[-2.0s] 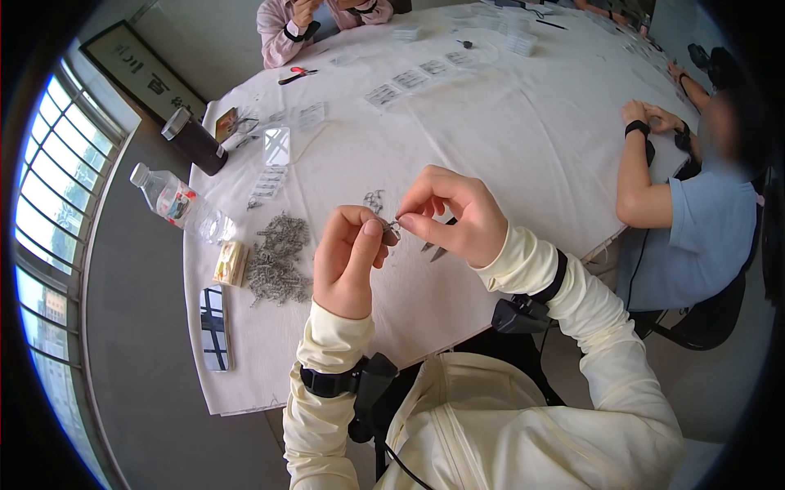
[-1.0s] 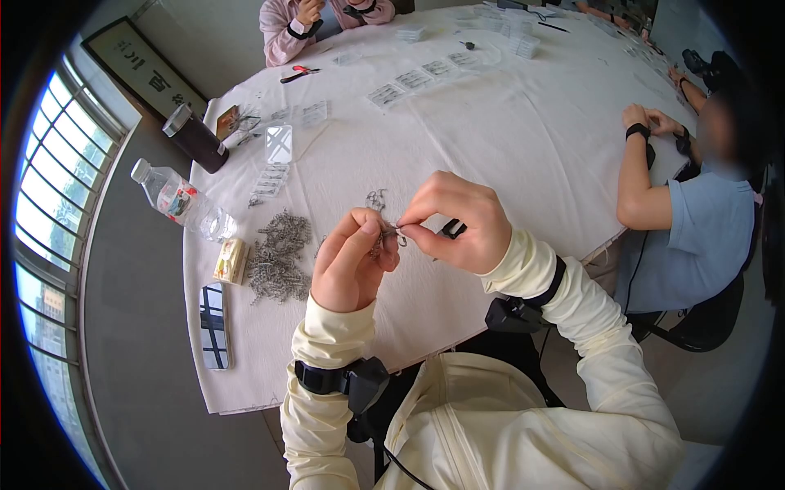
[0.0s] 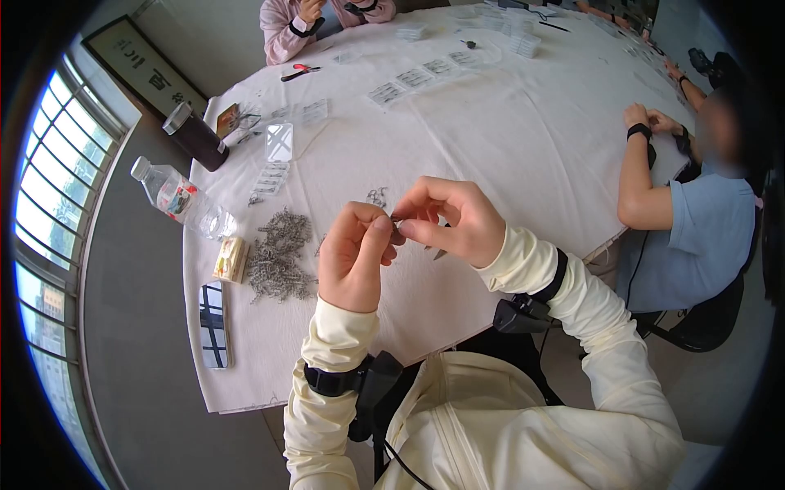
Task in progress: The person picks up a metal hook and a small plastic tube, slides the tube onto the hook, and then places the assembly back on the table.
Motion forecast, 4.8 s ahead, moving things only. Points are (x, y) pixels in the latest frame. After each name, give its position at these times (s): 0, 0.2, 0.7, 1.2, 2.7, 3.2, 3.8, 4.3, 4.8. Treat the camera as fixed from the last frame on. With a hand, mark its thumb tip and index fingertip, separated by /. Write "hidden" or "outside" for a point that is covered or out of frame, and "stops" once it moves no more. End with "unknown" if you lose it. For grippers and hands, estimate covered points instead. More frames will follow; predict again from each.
right hand: (405, 229)/(400, 223) (404, 226)/(400, 221) (404, 225)/(398, 222) (407, 224)/(399, 222) (403, 227)/(398, 221) (404, 226)/(401, 221) (408, 223)/(409, 216) (408, 227)/(412, 219) (407, 222)/(414, 213)

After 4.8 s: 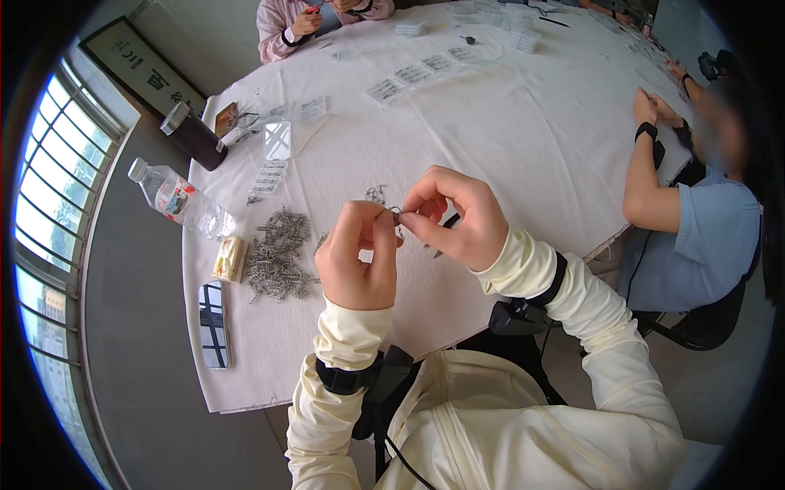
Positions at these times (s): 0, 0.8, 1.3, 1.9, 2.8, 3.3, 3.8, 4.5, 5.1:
small bunch of metal hooks: (395, 217) (400, 223) (397, 234) (405, 233) (393, 231) (389, 221) (385, 216) (392, 222) (381, 214)
left hand: (381, 216)/(382, 218) (387, 215)/(394, 220) (376, 211)/(386, 215) (392, 240)/(398, 227) (385, 231)/(381, 219) (387, 226)/(383, 217) (380, 225)/(374, 218) (392, 230)/(385, 216) (378, 224)/(373, 217)
right hand: (406, 221)/(412, 211) (412, 218)/(412, 213) (416, 214)/(416, 203) (417, 202)/(414, 199) (404, 230)/(401, 218) (402, 231)/(399, 218) (404, 222)/(408, 211) (405, 215)/(406, 210) (415, 193)/(406, 190)

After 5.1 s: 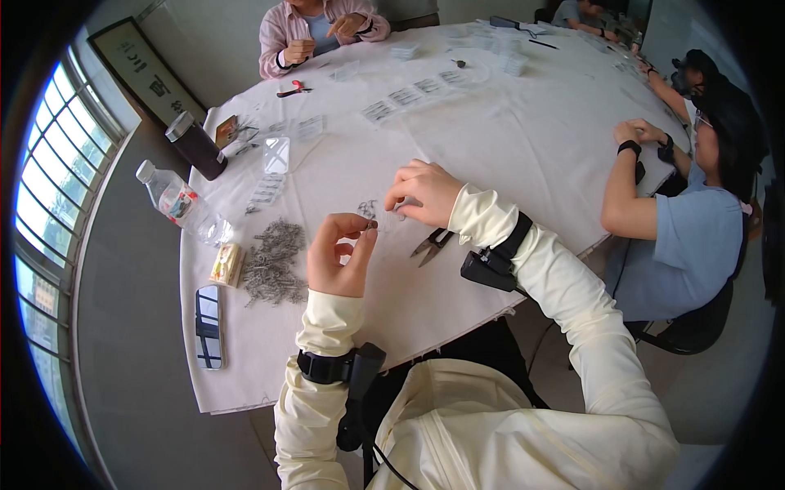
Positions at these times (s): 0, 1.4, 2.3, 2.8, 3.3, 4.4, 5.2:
small bunch of metal hooks: (372, 224) (376, 227) (379, 231) (379, 232) (383, 238) stops
left hand: (368, 233)/(364, 227) (375, 233)/(370, 225) (374, 237)/(371, 230) (378, 240)/(375, 231) (379, 240)/(378, 236) stops
right hand: (403, 207)/(395, 204) (383, 227)/(392, 204) (384, 230)/(383, 225) (387, 228)/(379, 223) (385, 230)/(380, 227) (390, 221)/(385, 219) (389, 231)/(383, 229)

